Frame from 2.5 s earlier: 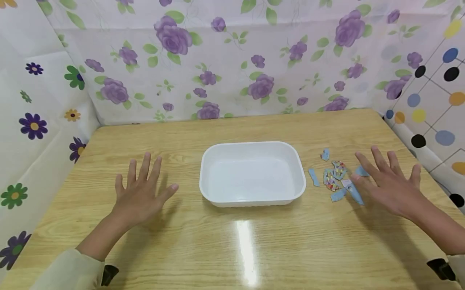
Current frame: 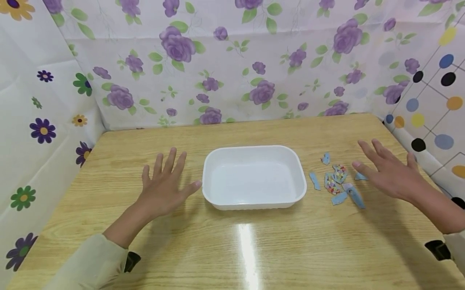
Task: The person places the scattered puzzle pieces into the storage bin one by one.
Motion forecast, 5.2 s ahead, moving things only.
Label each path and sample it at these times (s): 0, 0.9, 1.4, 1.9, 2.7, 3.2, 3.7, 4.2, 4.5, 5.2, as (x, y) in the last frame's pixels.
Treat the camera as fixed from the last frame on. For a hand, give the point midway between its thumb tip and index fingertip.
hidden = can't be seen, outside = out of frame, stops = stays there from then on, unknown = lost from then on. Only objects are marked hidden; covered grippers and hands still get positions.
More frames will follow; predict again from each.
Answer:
right hand: (351, 151) (352, 153) (353, 156) (357, 155) (362, 160) (363, 163) (366, 164) (366, 164) (364, 165) (357, 170)

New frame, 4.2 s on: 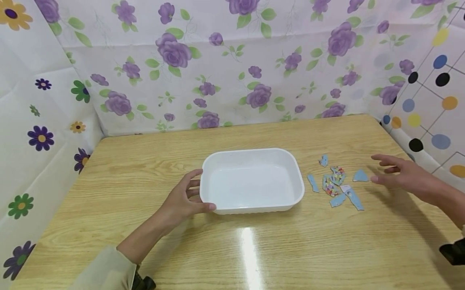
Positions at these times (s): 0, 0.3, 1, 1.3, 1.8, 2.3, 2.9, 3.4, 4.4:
right hand: (364, 166) (362, 166) (355, 171) (354, 173) (354, 174) (354, 175) (356, 175) (357, 173) (358, 164)

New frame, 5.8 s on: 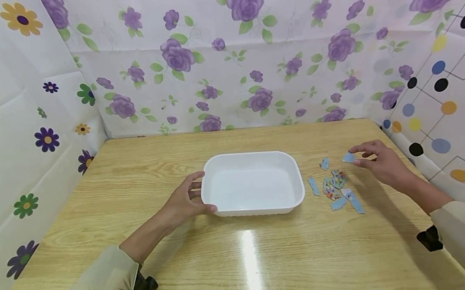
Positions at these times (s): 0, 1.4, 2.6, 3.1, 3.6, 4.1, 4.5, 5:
triangular light blue puzzle piece: (349, 158) (305, 142) (267, 144) (257, 148) (243, 153) (234, 157) (222, 168) (218, 177)
right hand: (347, 156) (303, 139) (266, 141) (256, 144) (242, 150) (232, 154) (220, 165) (215, 174)

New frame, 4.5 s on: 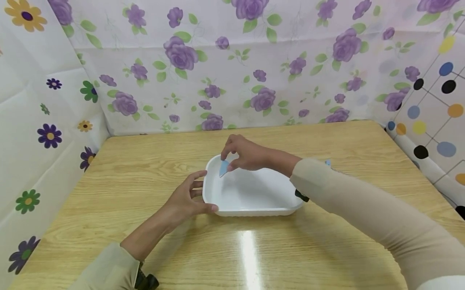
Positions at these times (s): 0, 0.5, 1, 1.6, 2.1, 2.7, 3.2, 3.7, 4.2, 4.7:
triangular light blue puzzle piece: (224, 168) (220, 177) (224, 180) stops
right hand: (222, 164) (217, 174) (222, 170) (237, 169) (251, 164) (264, 156) (281, 146) (295, 144) (307, 147) (320, 155)

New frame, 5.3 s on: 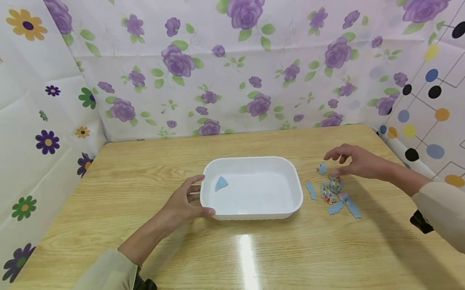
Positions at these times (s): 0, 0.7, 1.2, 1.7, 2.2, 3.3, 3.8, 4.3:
long blue puzzle piece with white tip: (350, 205) (350, 205) (350, 205) (350, 205) (350, 205) (351, 204) (350, 200) (350, 189)
right hand: (324, 165) (336, 181) (340, 191) (342, 197) (343, 202) (342, 203) (343, 199) (343, 187)

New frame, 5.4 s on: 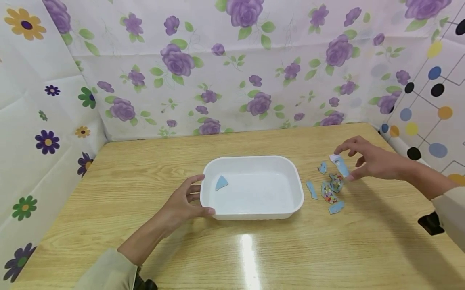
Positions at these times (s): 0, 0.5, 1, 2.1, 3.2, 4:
long blue puzzle piece with white tip: (340, 166) (328, 169) (319, 165) (295, 160) (272, 159) (259, 161)
right hand: (334, 165) (323, 167) (314, 164) (291, 159) (268, 158) (256, 161)

